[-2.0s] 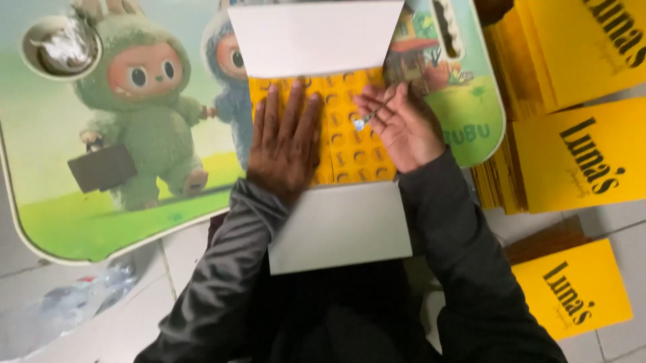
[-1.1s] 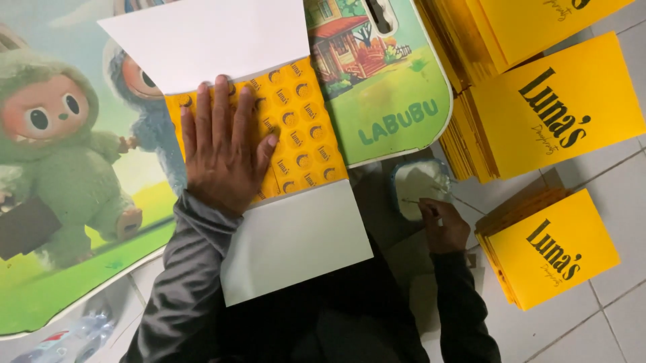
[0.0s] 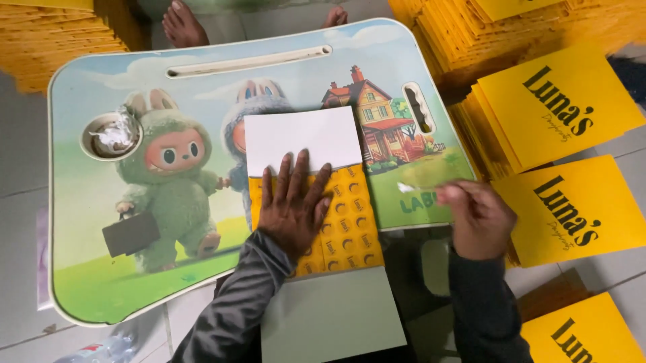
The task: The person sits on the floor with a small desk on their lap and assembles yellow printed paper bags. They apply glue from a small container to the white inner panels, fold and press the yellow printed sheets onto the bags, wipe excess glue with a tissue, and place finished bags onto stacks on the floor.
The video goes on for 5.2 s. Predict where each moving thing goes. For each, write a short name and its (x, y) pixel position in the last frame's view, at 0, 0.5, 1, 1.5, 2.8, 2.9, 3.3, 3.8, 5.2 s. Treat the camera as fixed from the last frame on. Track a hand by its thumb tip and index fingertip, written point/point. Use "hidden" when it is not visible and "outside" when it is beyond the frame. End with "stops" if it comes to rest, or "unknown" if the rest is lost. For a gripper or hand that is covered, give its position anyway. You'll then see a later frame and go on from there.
glue applicator stick: (424, 190) (364, 113) (368, 137) (371, 148) (315, 102) (289, 102) (326, 104) (266, 104) (274, 154)
right hand: (448, 186)/(449, 185) (372, 106)/(369, 104) (372, 129)/(372, 127) (381, 139)/(376, 137) (324, 98)/(315, 92) (297, 98)/(289, 93) (336, 101)/(330, 93) (269, 106)/(259, 97) (280, 151)/(274, 144)

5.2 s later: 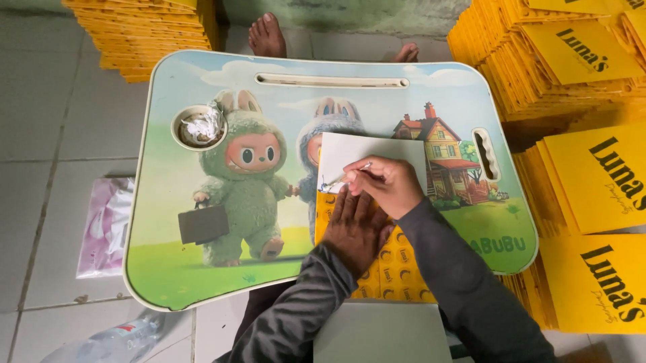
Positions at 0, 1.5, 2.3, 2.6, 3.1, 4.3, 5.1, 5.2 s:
yellow paper bag: (373, 247) (369, 243) (363, 239) (365, 236) (373, 207) (370, 208) (364, 212) (363, 211)
glue applicator stick: (343, 177) (434, 210) (395, 179) (420, 179) (512, 319) (478, 336) (447, 257) (446, 257)
left hand: (391, 228)/(387, 199) (394, 108)/(383, 81) (371, 229)/(378, 204) (381, 255)/(380, 210) (389, 233)/(400, 205) (402, 262)/(399, 205) (395, 264)/(393, 200) (396, 264)/(394, 199)
right hand: (350, 176)/(346, 168) (471, 200)/(457, 206) (433, 164)/(415, 169) (464, 167)/(441, 168) (523, 334)/(522, 324) (485, 338)/(484, 336) (467, 260)/(464, 259) (467, 260)/(464, 259)

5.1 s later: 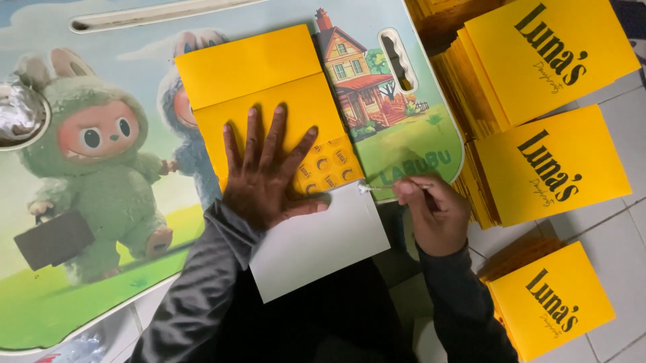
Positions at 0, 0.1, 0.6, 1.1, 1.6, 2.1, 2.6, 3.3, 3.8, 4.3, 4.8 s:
yellow paper bag: (281, 156) (279, 156) (280, 154) (280, 152) (282, 153) (278, 135) (279, 135) (277, 138) (275, 136) (279, 122) (272, 121)
glue applicator stick: (382, 188) (381, 187) (386, 198) (399, 236) (398, 231) (367, 241) (344, 256) (381, 186) (442, 236) (434, 235) (422, 253)
left hand: (328, 207)/(313, 133) (329, 207)/(313, 133) (329, 205)/(313, 132) (331, 207)/(315, 131) (331, 204)/(315, 130) (332, 183)/(312, 109) (332, 181)/(311, 109) (330, 183)/(310, 110) (330, 182)/(309, 109) (313, 201)/(305, 129) (317, 190)/(297, 122)
right hand: (403, 186)/(400, 185) (402, 186)/(400, 185) (403, 194)/(401, 191) (423, 235)/(419, 233) (420, 230)/(418, 227) (378, 262)/(379, 256) (356, 287)/(351, 275) (401, 199)/(393, 189) (472, 254)/(467, 246) (437, 244)/(438, 236) (429, 258)/(430, 253)

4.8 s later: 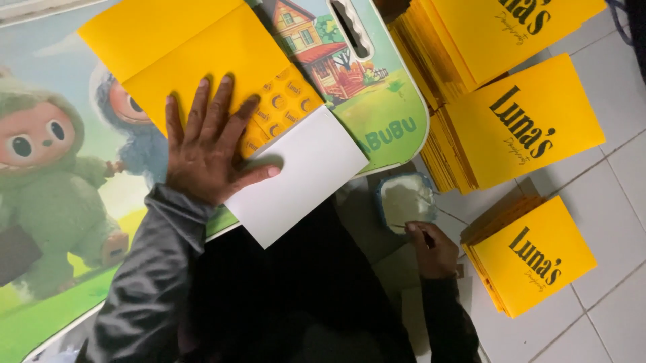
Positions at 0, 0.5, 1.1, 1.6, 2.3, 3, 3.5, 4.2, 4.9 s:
yellow paper bag: (222, 101) (236, 100) (239, 100) (239, 100) (250, 99) (254, 128) (242, 133) (252, 135) (241, 101)
glue applicator stick: (404, 226) (297, 242) (286, 239) (264, 255) (227, 262) (413, 237) (427, 243) (413, 260) (413, 260)
left hand: (281, 173)/(253, 100) (276, 191)/(255, 100) (278, 190)/(256, 99) (275, 187)/(254, 100) (249, 131)/(258, 102) (248, 169)/(259, 138) (267, 184)/(270, 155) (241, 121)/(242, 120) (272, 166)/(282, 131)
right hand: (411, 230)/(412, 225) (322, 254)/(320, 244) (311, 259)/(308, 250) (294, 270)/(287, 263) (270, 253)/(252, 254) (461, 233)/(451, 235) (436, 264)/(437, 260) (287, 281)/(291, 245) (322, 223)/(303, 211)

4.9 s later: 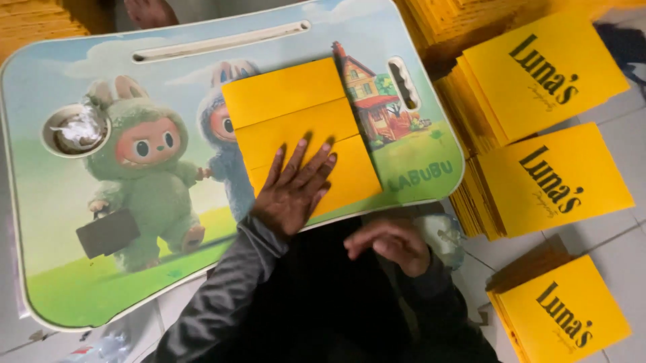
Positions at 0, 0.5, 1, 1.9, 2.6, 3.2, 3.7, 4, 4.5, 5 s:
yellow paper bag: (301, 139) (308, 143) (303, 136) (291, 141) (275, 150) (320, 148) stops
pink tissue pack: (17, 267) (17, 267) (17, 267) (17, 267) (17, 267) (17, 267) (17, 267) outside outside (25, 344)
white tissue: hidden hidden hidden hidden hidden (25, 240) (25, 240) outside outside outside
clear plastic bottle with blue cap: (96, 350) (96, 350) (96, 350) (96, 350) (96, 350) (96, 350) (96, 350) (96, 350) outside outside
left hand: (329, 189)/(341, 161) (333, 188)/(343, 172) (330, 197)/(340, 171) (323, 251)/(280, 192) (302, 229)/(283, 201) (264, 332)/(261, 301) (229, 289)/(224, 278) (233, 291)/(230, 282) (140, 336)/(169, 295) (100, 331)/(123, 304)
right hand: (368, 241)/(350, 231) (389, 185)/(368, 180) (354, 252)/(344, 233) (301, 197)/(303, 163) (294, 217)/(291, 189) (318, 225)/(313, 204) (105, 319)/(83, 282) (11, 322)/(19, 270) (36, 362)/(9, 336) (65, 358)/(53, 346)

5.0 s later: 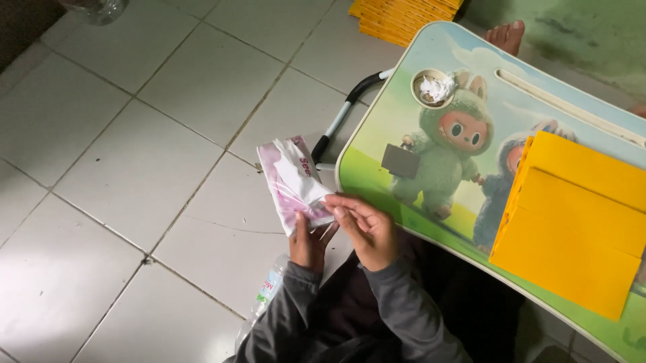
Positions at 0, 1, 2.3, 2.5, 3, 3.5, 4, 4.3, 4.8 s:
yellow paper bag: (573, 222) (541, 194) (523, 193) (525, 196) (536, 192) (531, 193) (529, 193) (541, 181) (547, 215)
pink tissue pack: (295, 185) (306, 217) (306, 217) (306, 217) (306, 217) (306, 217) (306, 217) (306, 217) hidden
white tissue: (301, 176) (513, 188) (546, 173) (563, 233) (600, 145) (584, 156) (595, 177) (574, 316) hidden
left hand: (297, 211)/(310, 207) (524, 294)/(529, 249) (515, 263)/(544, 246) (526, 263)/(552, 250) (530, 264)/(570, 261) (528, 260)/(565, 258) (524, 260)/(559, 257) (519, 278)/(554, 254) (515, 245)/(506, 197)
right hand: (337, 212)/(328, 199) (513, 226)/(512, 193) (554, 200)/(555, 186) (539, 257)/(547, 230) (592, 190)/(597, 174) (573, 186)/(577, 167) (597, 210)/(596, 187) (591, 347)/(591, 338) (590, 289)/outside

